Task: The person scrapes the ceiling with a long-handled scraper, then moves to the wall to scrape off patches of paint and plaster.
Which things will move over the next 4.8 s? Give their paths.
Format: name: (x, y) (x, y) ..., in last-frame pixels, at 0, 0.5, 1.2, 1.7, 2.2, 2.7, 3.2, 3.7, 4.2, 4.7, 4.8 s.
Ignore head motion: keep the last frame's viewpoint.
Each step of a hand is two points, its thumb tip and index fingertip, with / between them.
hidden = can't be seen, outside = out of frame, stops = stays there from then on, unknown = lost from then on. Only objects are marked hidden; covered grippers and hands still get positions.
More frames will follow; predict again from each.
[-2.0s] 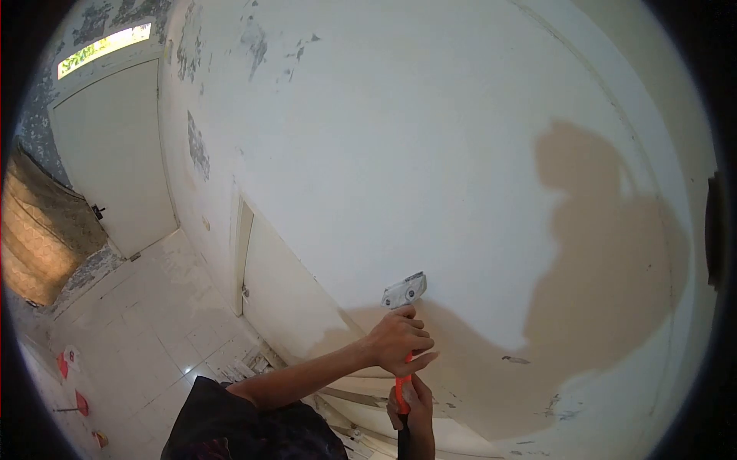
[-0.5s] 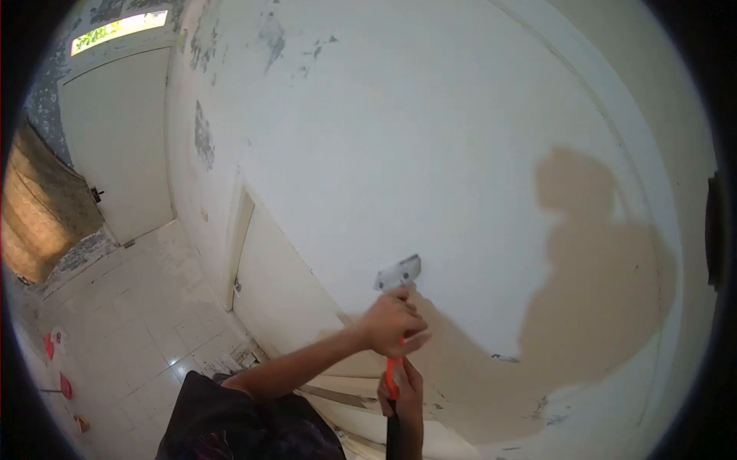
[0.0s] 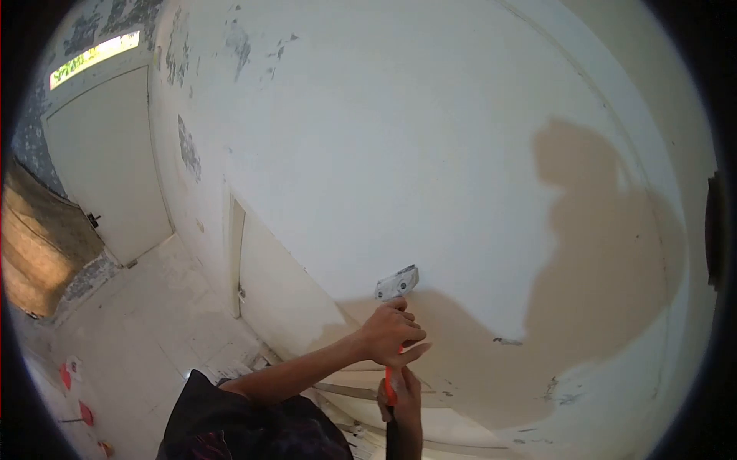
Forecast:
long-handled scraper with orange and black handle: (391, 389) (391, 386) (402, 388) (387, 369) (366, 355) (368, 365) (355, 351) (371, 362) (375, 369) stops
left hand: (425, 345)/(405, 345) (424, 344)/(404, 343) (430, 345)/(417, 340) (414, 323)/(397, 321) (389, 303)/(372, 304) (384, 312)/(371, 313) (369, 300)/(358, 301) (401, 320)/(388, 319) stops
right hand: (398, 369)/(384, 366) (397, 366)/(382, 364) (406, 366)/(393, 366) (391, 347)/(378, 347) (367, 332)/(358, 331) (366, 337)/(357, 335) (355, 324)/(348, 322) (375, 341)/(364, 338) stops

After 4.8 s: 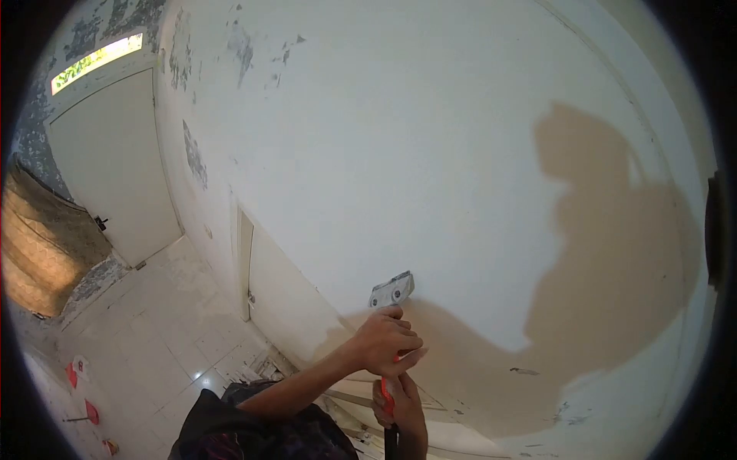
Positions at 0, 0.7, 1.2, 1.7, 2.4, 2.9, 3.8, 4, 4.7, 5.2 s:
long-handled scraper with orange and black handle: (388, 400) (386, 386) (370, 366) (397, 411) (423, 412) (415, 406) (421, 399) (444, 421) (462, 441) (461, 438)
left hand: (423, 353)/(408, 355) (410, 337)/(398, 336) (394, 316)/(384, 313) (424, 370)/(417, 364) (450, 372)/(439, 370) (435, 363)/(427, 360) (440, 347)/(432, 343) (463, 380)/(454, 379) (490, 408)/(481, 404) (477, 414)/(470, 410)
right hand: (391, 372)/(379, 372) (387, 359)/(377, 355) (371, 338)/(358, 339) (396, 385)/(386, 387) (420, 390)/(411, 393) (414, 383)/(403, 384) (416, 371)/(403, 372) (441, 401)/(431, 399) (464, 421)/(453, 426) (452, 425)/(444, 420)

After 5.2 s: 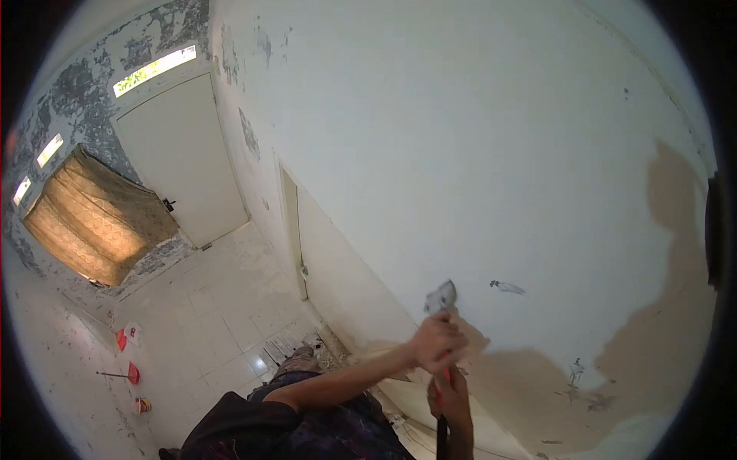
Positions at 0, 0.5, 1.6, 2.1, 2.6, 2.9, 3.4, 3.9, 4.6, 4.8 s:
long-handled scraper with orange and black handle: (442, 386) (424, 377) (403, 349) (402, 356) (399, 360) (404, 362) (396, 351) (406, 370) (409, 373) (415, 378)
left hand: (461, 353)/(455, 347) (440, 338)/(433, 336) (410, 311)/(409, 309) (416, 320)/(416, 317) (416, 326)/(410, 324) (421, 331)/(416, 328) (410, 324)/(404, 322) (427, 344)/(422, 341) (431, 352)/(425, 348) (430, 359)/(427, 354)
right hand: (436, 368)/(432, 364) (424, 364)/(418, 357) (397, 340)/(394, 335) (396, 347)/(394, 341) (394, 352)/(392, 348) (397, 358)/(400, 347) (389, 348)/(392, 340) (402, 364)/(401, 357) (399, 369)/(402, 363) (407, 375)/(407, 369)

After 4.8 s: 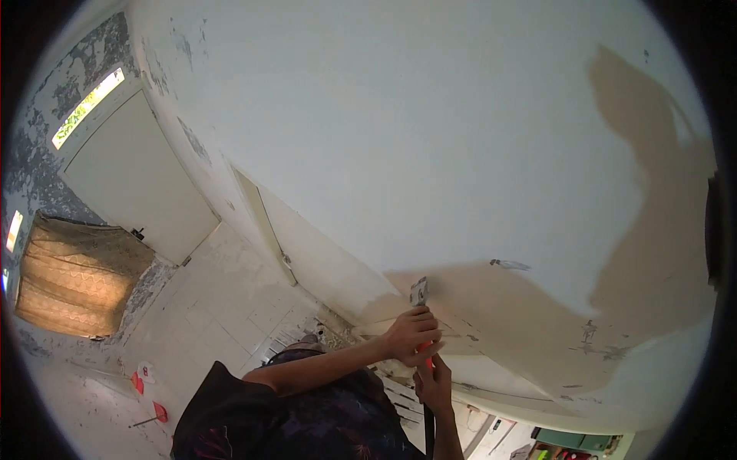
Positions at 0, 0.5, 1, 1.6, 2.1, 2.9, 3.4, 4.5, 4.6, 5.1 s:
long-handled scraper with orange and black handle: (428, 363) (404, 367) (372, 358) (415, 367) (431, 353) (417, 340) (397, 329) (374, 307) (387, 310) (363, 292)
left hand: (440, 343)/(435, 340) (377, 308)/(404, 310) (359, 286)/(350, 304) (426, 321)/(414, 335) (439, 302)/(425, 313) (419, 287)/(406, 297) (399, 283)/(389, 292) outside outside (284, 284)/(287, 289)
right hand: (419, 361)/(417, 353) (416, 355)/(387, 356) (376, 353)/(361, 362) (410, 374)/(403, 372) (421, 355)/(416, 354) (410, 343)/(407, 340) (389, 336)/(390, 333) (370, 316)/(369, 315) (379, 322)/(376, 322) (357, 301)/(357, 302)

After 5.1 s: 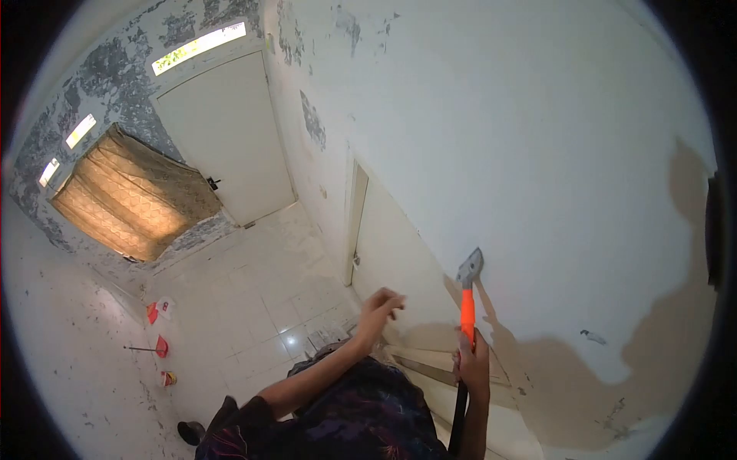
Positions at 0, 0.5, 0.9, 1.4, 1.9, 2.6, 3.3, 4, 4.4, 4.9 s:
long-handled scraper with orange and black handle: (468, 325) (461, 313) (453, 308) (433, 280) (424, 268) (415, 267) (410, 262) (404, 253) (397, 242) (403, 246)
left hand: (402, 297)/(401, 303) (440, 320)/(440, 293) (456, 337)/(442, 292) (447, 297)/(422, 262) (441, 282)/(414, 249) (429, 281)/(404, 252) (421, 268)/(397, 240) (413, 256)/(390, 232) (406, 242)/(383, 221) (411, 246)/(391, 224)
right hand: (461, 332)/(457, 333) (455, 322)/(449, 324) (441, 320)/(442, 320) (419, 293)/(423, 285) (413, 278)/(418, 279) (409, 270)/(407, 274) (401, 260)/(403, 265) (394, 255)/(399, 258) (393, 246)/(395, 251) (398, 242)/(398, 251)

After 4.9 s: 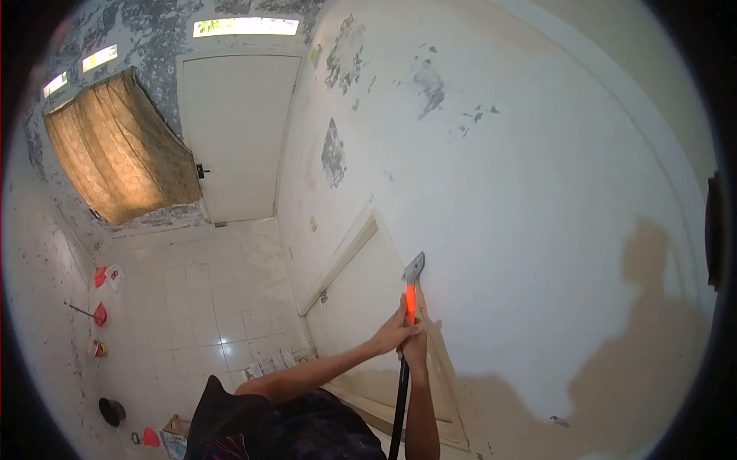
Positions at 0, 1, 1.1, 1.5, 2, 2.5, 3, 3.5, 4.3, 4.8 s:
long-handled scraper with orange and black handle: (410, 321) (414, 369) (409, 354) (404, 337) (404, 303) (410, 321) (405, 297) (403, 293) (405, 299) (406, 302)
left hand: (421, 324)/(401, 295) (422, 323)/(421, 330) (414, 304)/(414, 310) (406, 289)/(407, 296) (406, 251)/(404, 260) (418, 269)/(412, 277) (416, 251)/(412, 255) (410, 243)/(406, 246) (411, 249)/(409, 252) (412, 252)/(409, 256)
right hand: (407, 317)/(402, 322) (405, 449)/(397, 452) (403, 436)/(398, 435) (400, 424)/(398, 423) (401, 394)/(399, 396) (408, 422)/(397, 418) (402, 410)/(397, 400) (399, 404)/(396, 392) (402, 407)/(400, 395) (402, 410)/(402, 396)

